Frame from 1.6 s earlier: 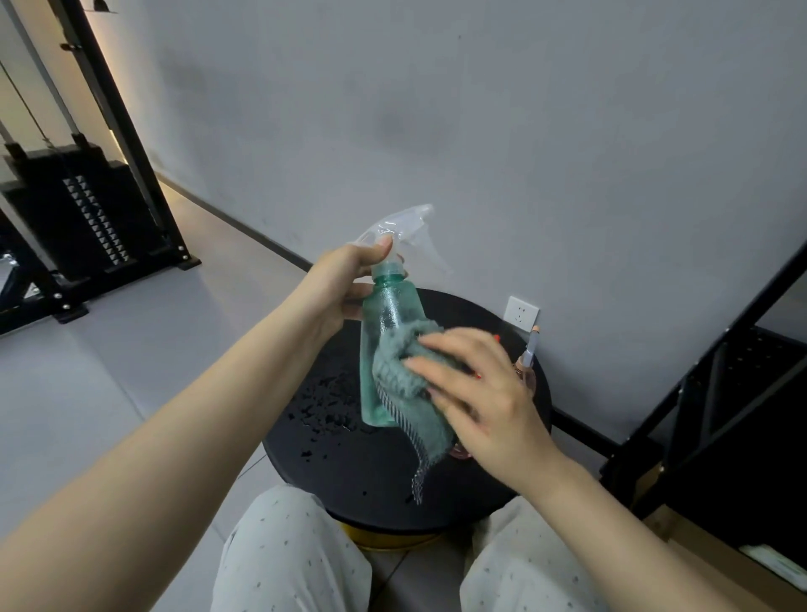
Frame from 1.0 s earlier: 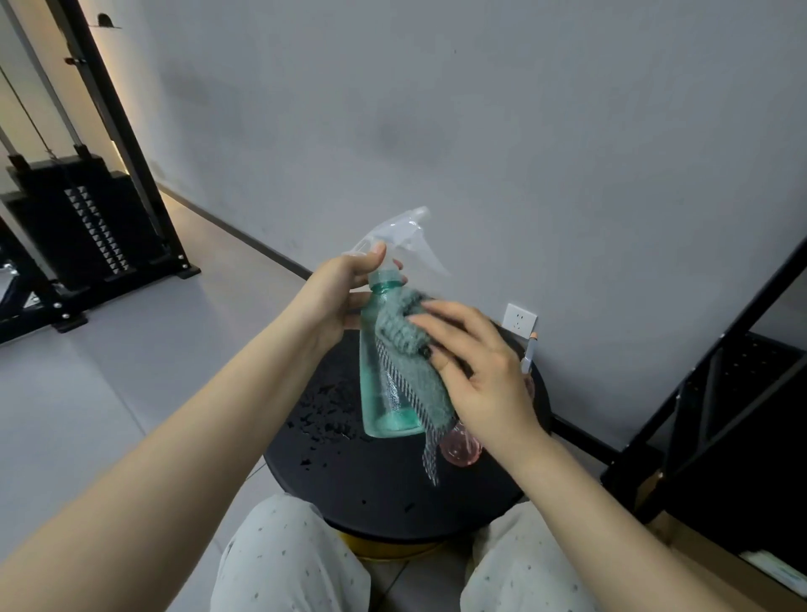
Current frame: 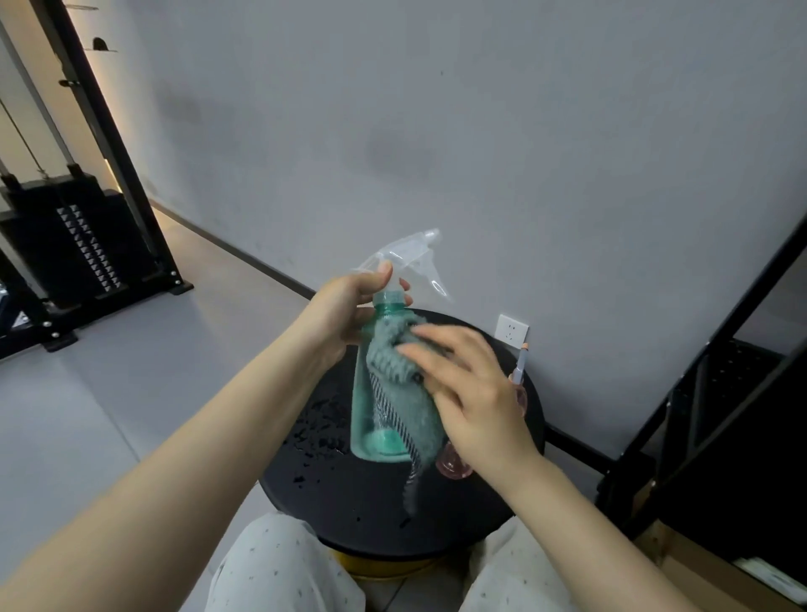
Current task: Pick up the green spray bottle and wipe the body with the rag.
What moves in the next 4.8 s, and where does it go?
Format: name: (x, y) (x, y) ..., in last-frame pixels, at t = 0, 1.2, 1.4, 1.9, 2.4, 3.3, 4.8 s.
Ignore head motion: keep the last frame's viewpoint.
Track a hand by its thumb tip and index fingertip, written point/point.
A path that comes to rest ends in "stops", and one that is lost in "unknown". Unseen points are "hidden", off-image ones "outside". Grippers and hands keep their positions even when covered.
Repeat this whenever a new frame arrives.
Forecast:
green spray bottle: (368, 379) (379, 351) (398, 390) (377, 316) (384, 327) (379, 292) (381, 306)
grey-green rag: (402, 385) (404, 389) (399, 345) (387, 361) (430, 359) (393, 334) (396, 358)
left hand: (395, 262)/(409, 285) (382, 264)/(396, 282) (399, 273)/(411, 296) (373, 225)/(389, 245) (374, 220)/(397, 239) (380, 210)/(383, 222) (396, 206)/(405, 224)
right hand: (429, 366)/(402, 338) (412, 422)/(406, 372) (427, 357)/(405, 328) (421, 365)/(380, 363) (401, 369)/(421, 308) (415, 364)/(390, 331) (422, 379)/(391, 360)

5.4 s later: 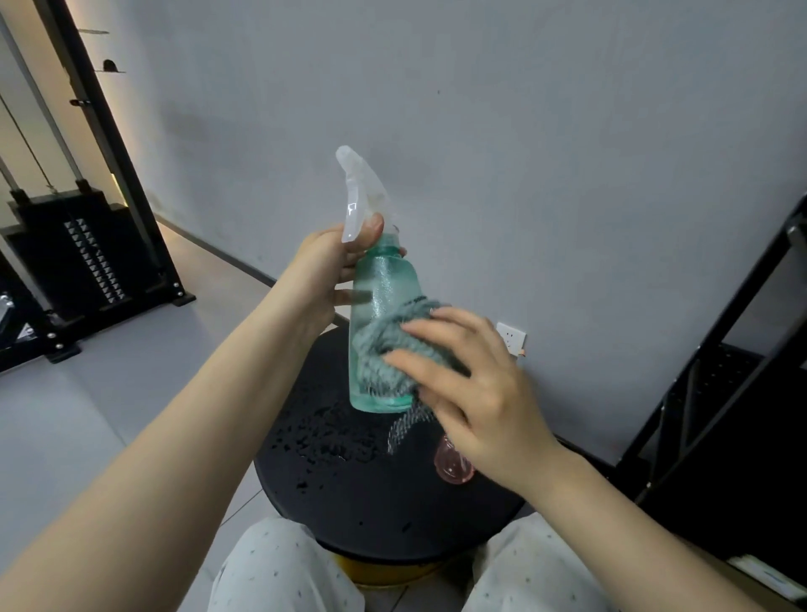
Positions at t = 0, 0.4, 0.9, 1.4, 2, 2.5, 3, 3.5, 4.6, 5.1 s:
green spray bottle: (381, 303) (407, 343) (394, 312) (384, 310) (385, 316) (408, 352) (397, 368) (393, 338) (391, 349) (406, 351)
grey-green rag: (396, 347) (407, 286) (402, 356) (400, 354) (399, 355) (414, 299) (410, 338) (410, 406) (428, 318) (446, 367)
left hand: (387, 216)/(398, 233) (410, 222)/(421, 242) (404, 232)/(414, 247) (390, 226)/(404, 241) (393, 236)/(408, 251) (402, 243)/(417, 257) (410, 246)/(421, 259) (392, 246)/(411, 258) (384, 246)/(406, 257) (398, 281)/(420, 303)
right hand: (421, 368)/(394, 340) (439, 298)/(409, 262) (432, 368)/(401, 347) (432, 362)/(396, 356) (429, 371)/(398, 349) (447, 321)/(422, 279) (443, 344)/(416, 316) (432, 423)/(405, 403) (418, 360)/(429, 302) (407, 395)/(428, 327)

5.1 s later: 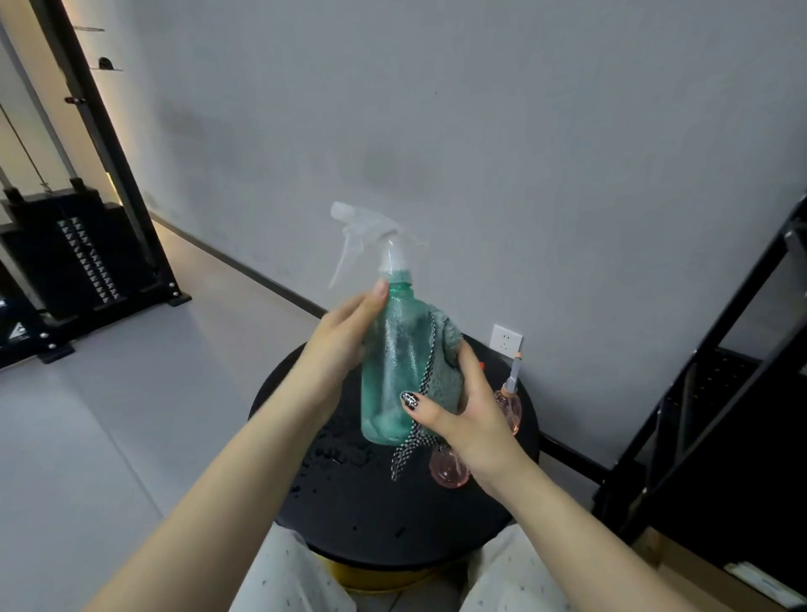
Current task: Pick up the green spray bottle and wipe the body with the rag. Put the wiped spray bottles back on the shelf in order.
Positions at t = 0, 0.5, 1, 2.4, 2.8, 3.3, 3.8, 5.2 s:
green spray bottle: (398, 356) (384, 332) (395, 352) (398, 360) (377, 357) (359, 387) (341, 423) (517, 424)
grey-green rag: (439, 372) (422, 355) (400, 305) (405, 312) (402, 360) (404, 408) (384, 468) (402, 494)
left hand: (391, 284)/(413, 306) (402, 261)/(399, 277) (386, 273)/(399, 278) (392, 286)/(411, 287) (386, 280)/(400, 292) (356, 331)/(358, 333) (341, 377)/(341, 377) (505, 410)/(509, 391)
right hand: (399, 401)/(421, 331) (399, 396)/(419, 318) (422, 325)/(401, 282) (434, 339)/(408, 291) (430, 376)/(400, 341) (428, 418)/(403, 389) (391, 471)/(369, 450) (495, 438)/(527, 397)

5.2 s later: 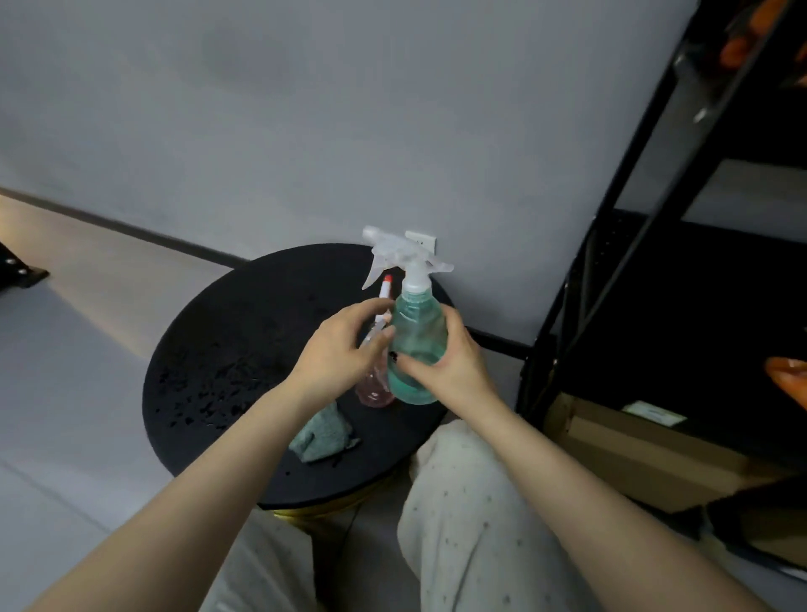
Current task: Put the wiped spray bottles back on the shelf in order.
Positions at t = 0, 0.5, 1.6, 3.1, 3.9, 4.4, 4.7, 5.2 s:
green spray bottle: (417, 334) (615, 361) (632, 288) (631, 299) stops
pink spray bottle with grey trigger: (375, 382) (375, 382) (375, 382) (375, 382) (386, 369) (517, 393) (612, 387) (693, 347)
left hand: (395, 325)/(400, 302) (566, 356)/(569, 327) (643, 349)/(640, 326) (364, 365)/(366, 342) (361, 360)/(367, 339) (501, 364)/(514, 337) (606, 371)/(617, 346) (678, 350)/(684, 320)
right hand: (392, 357)/(423, 304) (589, 384)/(626, 324) (610, 300)/(646, 282) (396, 385)/(402, 361) (386, 351)/(392, 344) (528, 372)/(527, 357) (639, 367)/(640, 352) (725, 317)/(726, 314)

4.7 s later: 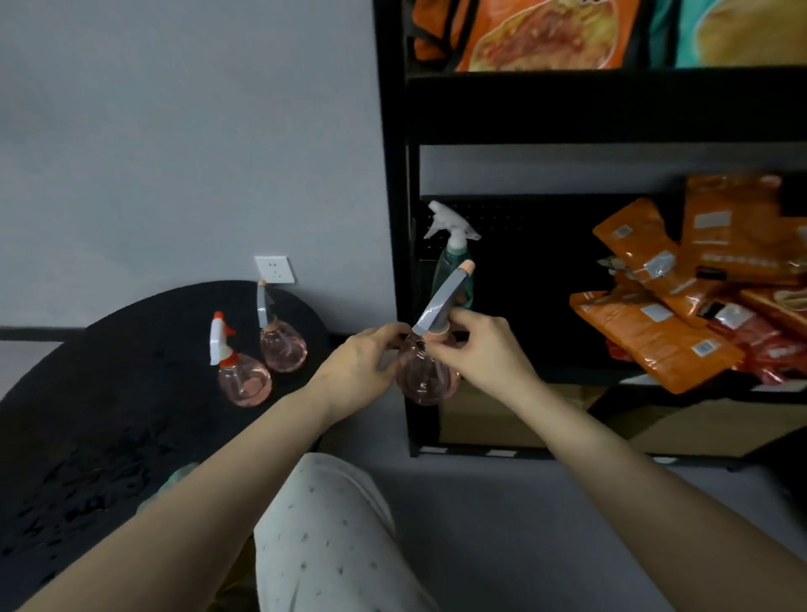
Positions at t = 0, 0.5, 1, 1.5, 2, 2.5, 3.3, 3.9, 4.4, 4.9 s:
pink spray bottle with grey trigger: (427, 366) (504, 305) (495, 289) (496, 282) stops
pink spray bottle with white and red trigger: (242, 376) (242, 376) (242, 376) (242, 376) (242, 376) (242, 376) (233, 386) (309, 405) (432, 376) (457, 320)
left hand: (405, 356)/(414, 328) (477, 314)/(479, 286) (464, 308)/(467, 281) (456, 322)/(458, 297) (341, 364)/(333, 329) (216, 410)/(204, 382) (190, 419)/(181, 396) (272, 406)/(269, 366) (413, 367)/(411, 327) (448, 334)/(444, 299)
right hand: (426, 344)/(428, 329) (505, 275)/(509, 272) (498, 258)/(503, 264) (482, 299)/(502, 271) (377, 367)/(385, 326) (252, 402)/(264, 365) (222, 370)/(226, 357) (295, 387)/(298, 361) (427, 348)/(425, 323) (453, 292)/(456, 280)

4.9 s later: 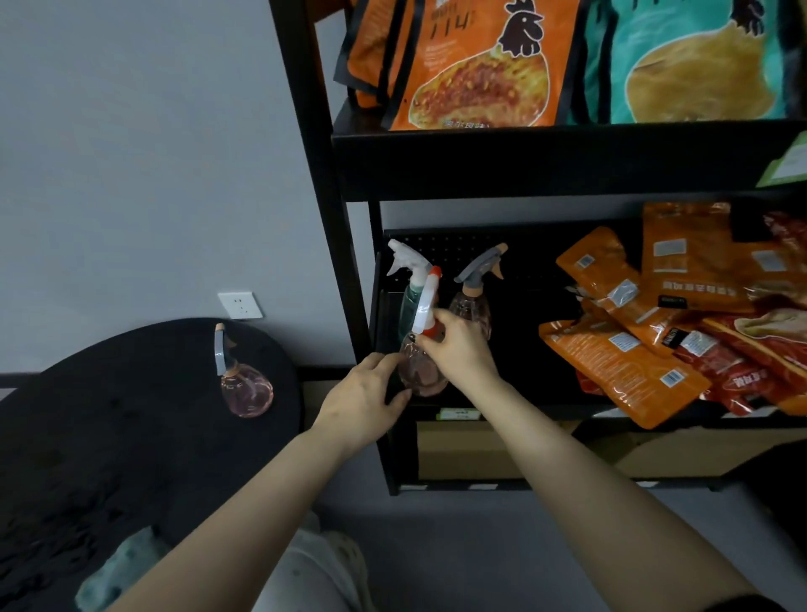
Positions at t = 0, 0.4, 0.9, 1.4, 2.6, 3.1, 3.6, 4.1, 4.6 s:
pink spray bottle with grey trigger: (246, 389) (246, 389) (246, 389) (246, 389) (231, 400) (247, 429) (363, 426) (469, 381) (483, 365)
left hand: (411, 384)/(407, 344) (395, 388)/(391, 350) (328, 410)/(323, 367) (209, 434)/(205, 402) (186, 420)/(182, 390) (203, 424)/(204, 380) (336, 423)/(342, 378) (454, 372)/(459, 333) (470, 366)/(477, 336)
right hand: (416, 335)/(420, 322) (409, 340)/(415, 328) (390, 392)/(400, 385) (247, 429)/(257, 405) (207, 372)/(225, 368) (214, 394)/(234, 383) (344, 389)/(356, 376) (466, 342)/(474, 337) (482, 330)/(489, 325)

